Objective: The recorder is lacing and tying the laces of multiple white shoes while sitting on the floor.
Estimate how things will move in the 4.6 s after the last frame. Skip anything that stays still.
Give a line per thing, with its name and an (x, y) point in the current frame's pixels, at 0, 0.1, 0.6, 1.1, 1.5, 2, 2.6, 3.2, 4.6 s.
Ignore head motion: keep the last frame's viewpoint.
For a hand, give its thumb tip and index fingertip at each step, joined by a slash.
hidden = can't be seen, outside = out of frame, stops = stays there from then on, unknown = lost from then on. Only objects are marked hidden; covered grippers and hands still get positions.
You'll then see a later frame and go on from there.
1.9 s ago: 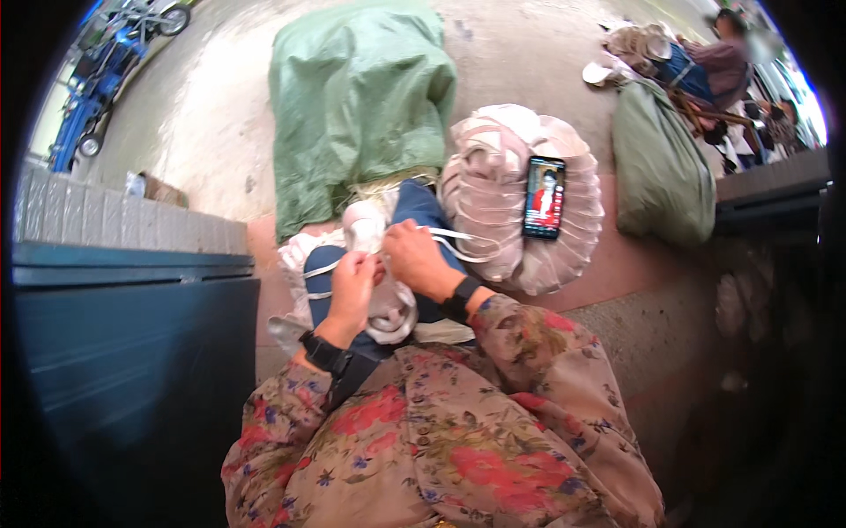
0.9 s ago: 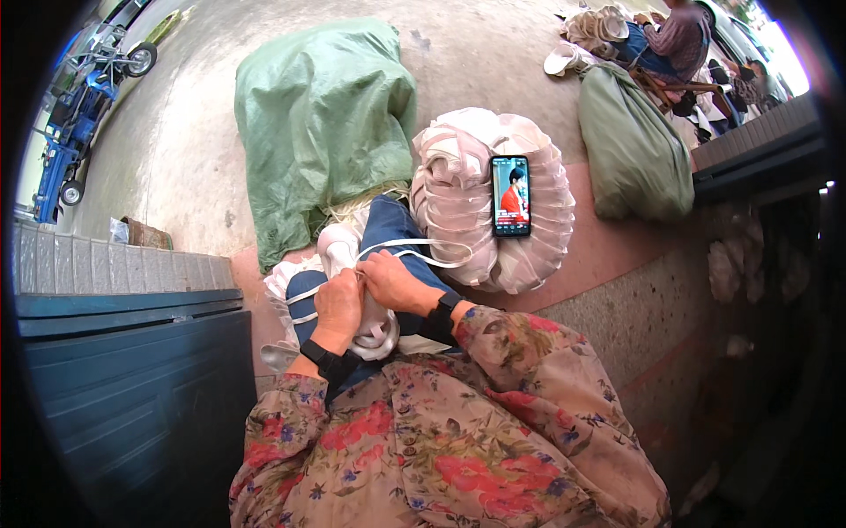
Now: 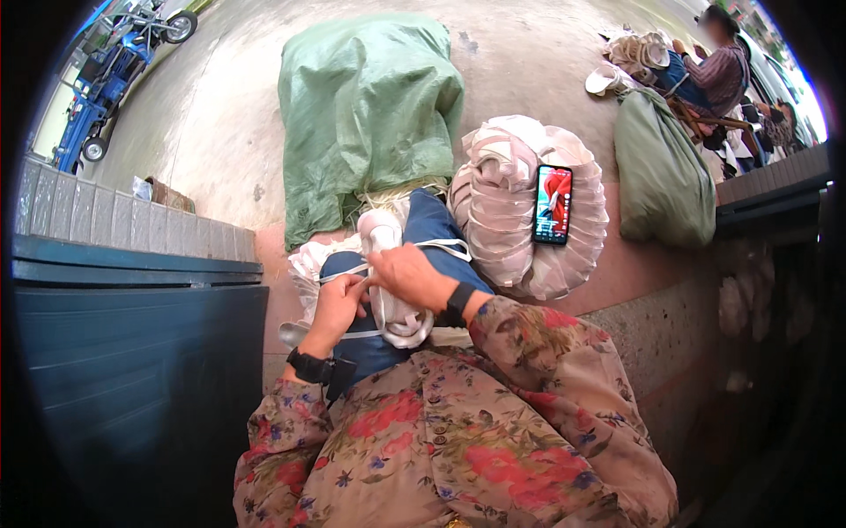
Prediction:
white shoelace: (374, 263) (372, 264) (374, 245) (377, 248) (392, 258) (401, 252) (398, 259) (398, 261) (382, 255)
left hand: (364, 285)/(367, 285) (364, 284)/(368, 286) (366, 271)/(364, 271) (368, 272)/(370, 272) (385, 282)/(372, 280) (373, 282)/(371, 277) (387, 299)/(385, 281) (398, 277)/(399, 278) (372, 252)/(373, 252)
right hand: (373, 278)/(379, 270) (376, 269)/(382, 261) (380, 249)/(391, 249) (377, 244)/(385, 245) (390, 265)/(397, 271) (380, 281)/(382, 279) (412, 312)/(416, 308) (421, 268)/(408, 263) (389, 241)/(394, 261)

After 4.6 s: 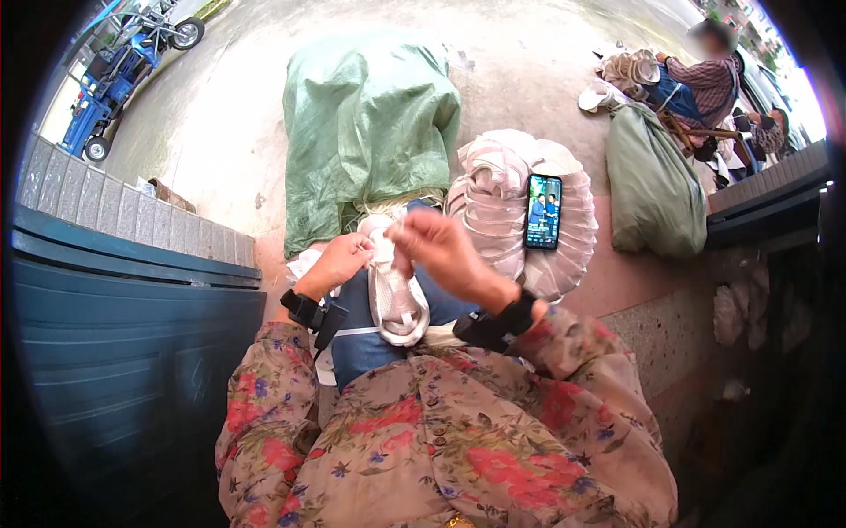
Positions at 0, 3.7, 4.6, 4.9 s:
white shoelace: (382, 251) (418, 258) (406, 262) (404, 261)

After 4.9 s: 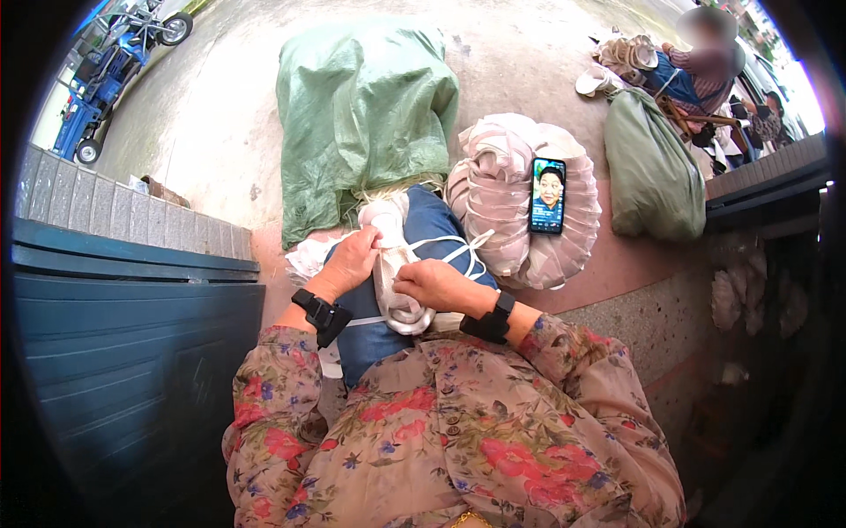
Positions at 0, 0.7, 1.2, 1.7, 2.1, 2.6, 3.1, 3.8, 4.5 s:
left hand: (374, 249)/(377, 239) (371, 238)/(376, 227) (380, 254)/(379, 250) (377, 244)/(375, 239) (378, 255)/(382, 250) (378, 250)/(377, 252) (375, 255)/(376, 248) (370, 245)/(371, 242) (360, 256)/(362, 249)
right hand: (398, 288)/(405, 287) (403, 286)/(409, 289) (411, 299)/(417, 300) (409, 295)/(413, 300) (410, 287)/(416, 298) (406, 292)/(409, 301) (398, 313)/(402, 311) (401, 307)/(405, 305) (436, 319)/(436, 316)

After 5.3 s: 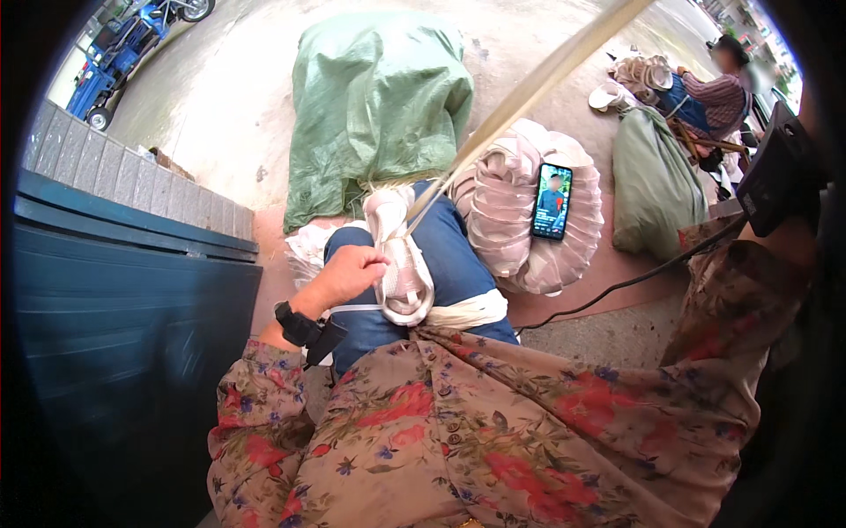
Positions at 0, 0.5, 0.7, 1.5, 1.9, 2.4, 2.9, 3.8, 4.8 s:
white shoelace: (456, 169) (469, 143) (412, 219) (410, 236) stops
left hand: (384, 271)/(386, 262) (428, 200)/(438, 186) (178, 129)/(197, 140) (365, 255)/(366, 258) (364, 263)/(369, 264) (368, 259)/(368, 259) (374, 252)/(371, 253) (378, 269)/(370, 262) (380, 246)/(376, 245)

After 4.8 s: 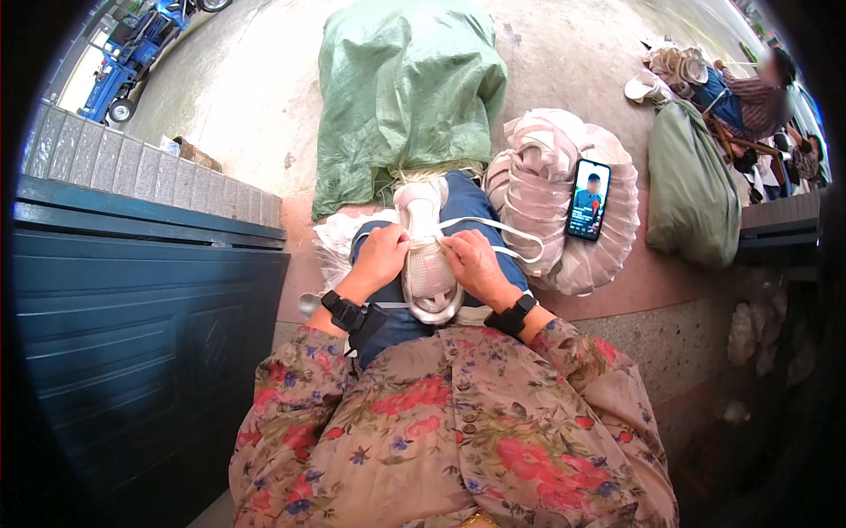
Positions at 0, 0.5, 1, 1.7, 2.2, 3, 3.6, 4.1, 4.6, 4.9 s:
white shoelace: (438, 230) (437, 229) (444, 231) (446, 215) (496, 243) (432, 243) (443, 235) (481, 231) (512, 221) (492, 229)
left hand: (408, 242)/(404, 241) (419, 243)/(408, 241) (418, 241)/(413, 237) (436, 212)/(434, 209) (417, 233)/(413, 230) (387, 233)/(393, 229) (388, 233)/(395, 228) (411, 264)/(420, 257) (453, 262)/(456, 257) (421, 243)/(421, 251)
right hand: (447, 250)/(446, 245) (443, 252)/(442, 246) (444, 253)/(444, 245) (436, 264)/(433, 258) (810, 215)/(797, 190) (421, 262)/(422, 259) (558, 176)/(557, 209) unknown

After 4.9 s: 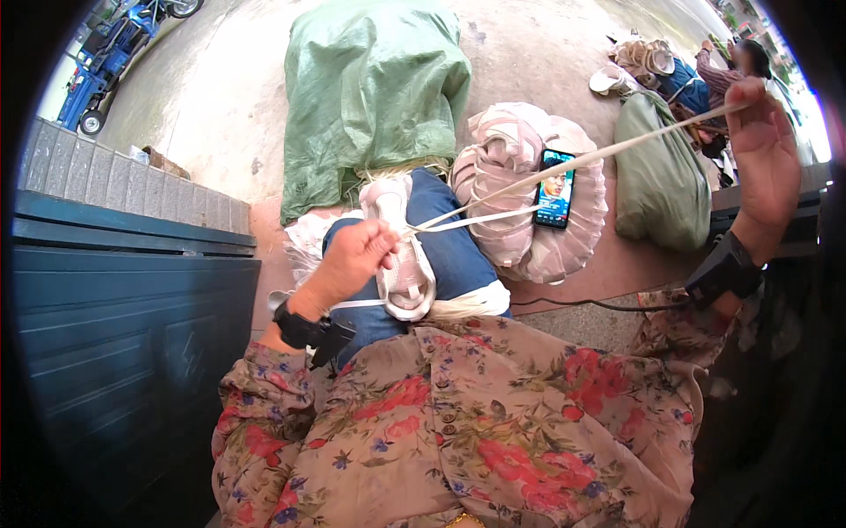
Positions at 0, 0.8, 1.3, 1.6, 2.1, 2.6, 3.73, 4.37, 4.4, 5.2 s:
white shoelace: (456, 215) (412, 243) (403, 243) (396, 243) (403, 239) (407, 236) (422, 233) (407, 235) stops
left hand: (386, 238)/(387, 246) (308, 260)/(314, 264) (366, 263)/(370, 268) (367, 257)/(365, 260) (379, 257)/(365, 262) (373, 267)/(370, 263) (390, 250)/(387, 247) (383, 266)/(380, 265) (383, 265)/(380, 264) (399, 258)/(394, 257)
right hand: (768, 104)/(755, 86) (447, 257)/(443, 250) (428, 246)/(426, 245) (419, 253)/(417, 247) (416, 255)/(425, 250) (422, 256)/(416, 244) (478, 179)/(469, 185) (420, 294)/(420, 289) (418, 295)/(415, 289) (423, 266)/(418, 255)

